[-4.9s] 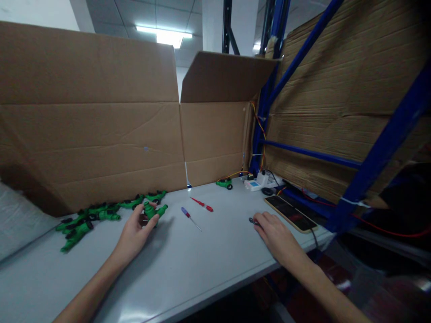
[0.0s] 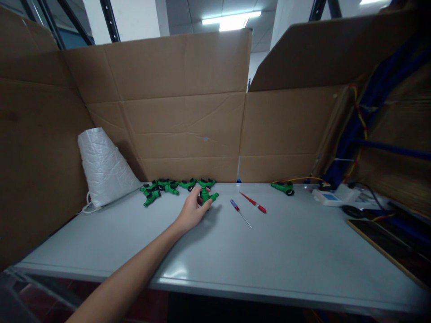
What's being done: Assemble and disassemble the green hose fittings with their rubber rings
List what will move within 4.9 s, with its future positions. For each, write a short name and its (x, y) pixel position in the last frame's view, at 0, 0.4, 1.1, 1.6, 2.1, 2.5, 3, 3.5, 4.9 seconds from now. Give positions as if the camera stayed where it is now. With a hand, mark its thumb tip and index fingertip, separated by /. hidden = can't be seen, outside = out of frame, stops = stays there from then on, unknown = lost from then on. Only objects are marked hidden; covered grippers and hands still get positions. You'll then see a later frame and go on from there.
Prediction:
green Y-shaped hose fitting: (207, 196) (208, 197) (207, 196) (207, 203) (211, 204) (213, 207) (212, 210) (216, 211) (216, 201)
left hand: (212, 200)/(210, 192) (212, 200)/(210, 193) (211, 201)/(210, 193) (212, 209)/(215, 200) (215, 212)/(216, 203) (211, 204)/(213, 198) (201, 202)/(209, 196) (204, 206)/(210, 205) (205, 198)/(208, 193)

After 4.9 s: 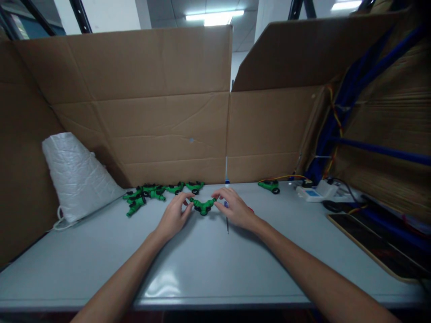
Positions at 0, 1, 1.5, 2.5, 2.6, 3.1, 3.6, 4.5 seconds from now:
green Y-shaped hose fitting: (203, 206) (204, 213) (206, 215) (203, 219) (203, 219) (204, 220) (205, 220) (202, 215)
left hand: (192, 205)/(195, 199) (195, 204)/(195, 204) (195, 205)/(196, 207) (196, 205)/(194, 210) (197, 206)/(194, 211) (198, 206)/(194, 211) (198, 208)/(194, 213) (205, 225)/(203, 207)
right hand: (216, 204)/(213, 200) (216, 203)/(214, 204) (216, 205)/(214, 206) (215, 213)/(209, 213) (215, 213)/(210, 214) (215, 212)/(211, 214) (216, 210)/(212, 212) (215, 209)/(211, 210)

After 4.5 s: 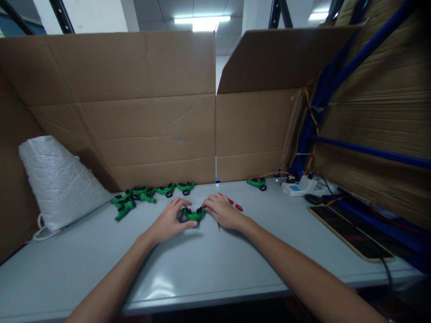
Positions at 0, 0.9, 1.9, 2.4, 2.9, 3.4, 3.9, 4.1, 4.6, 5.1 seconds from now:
green Y-shaped hose fitting: (193, 215) (193, 212) (195, 207) (188, 205) (188, 203) (189, 207) (188, 211) (187, 210) (189, 207) (190, 206)
left hand: (196, 224)/(193, 207) (193, 223)/(192, 205) (196, 216)/(187, 193) (191, 208)/(182, 208) (192, 210)/(187, 206) (195, 215)/(193, 207) (192, 219)/(190, 217) (190, 218)/(189, 215) (197, 215)/(195, 204) (197, 215)/(195, 205)
right hand: (206, 209)/(202, 210) (213, 198)/(209, 198) (203, 210)/(200, 206) (205, 205)/(202, 195) (198, 207)/(202, 211) (199, 209)/(203, 213) (200, 214)/(200, 214) (199, 214)/(200, 214) (200, 207)/(202, 213) (199, 201)/(201, 213)

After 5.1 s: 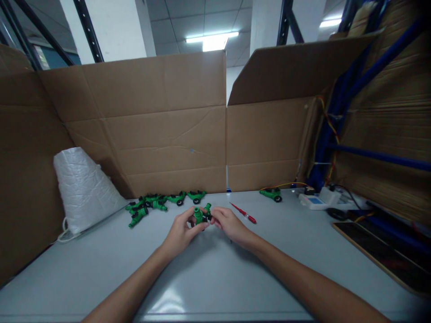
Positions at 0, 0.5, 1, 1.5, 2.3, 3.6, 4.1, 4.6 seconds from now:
left hand: (209, 225)/(207, 214) (202, 212)/(199, 213) (199, 209)/(197, 217) (199, 212)/(196, 210) (204, 216)/(199, 211) (202, 213)/(197, 216) (203, 216)/(203, 214) (204, 214)/(207, 211)
right hand: (211, 210)/(213, 223) (206, 219)/(209, 221) (207, 221)/(206, 215) (207, 222)/(204, 214) (210, 214)/(212, 223) (208, 219)/(207, 214) (208, 216)/(214, 221) (206, 226)/(207, 214)

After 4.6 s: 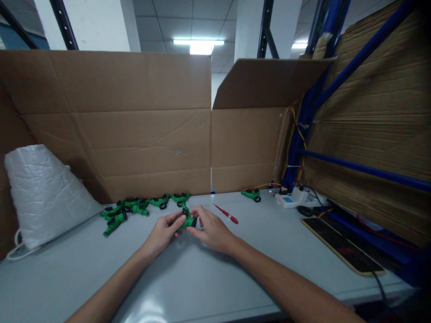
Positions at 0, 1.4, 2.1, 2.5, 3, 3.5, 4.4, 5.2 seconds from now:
green Y-shaped hose fitting: (188, 219) (240, 197) stops
green Y-shaped hose fitting: (181, 198) (181, 198) (181, 198) (180, 198) (181, 209) (182, 222) (188, 234) (192, 241)
blue-handled screwdriver: hidden (211, 228) (211, 228) (211, 228) (211, 228) (211, 229) (210, 220) (209, 214)
left hand: (187, 218)/(191, 214) (178, 216)/(179, 212) (179, 219)/(181, 211) (184, 222)/(184, 205) (182, 218)/(184, 208) (185, 223)/(181, 221) (192, 230)/(192, 227) (199, 240)/(192, 235)
right hand: (189, 230)/(191, 218) (251, 198)/(247, 195) (217, 200)/(216, 200) (205, 210)/(204, 210) (210, 207)/(208, 208) (206, 213)/(206, 215) (208, 209)/(205, 203) (205, 209)/(202, 197)

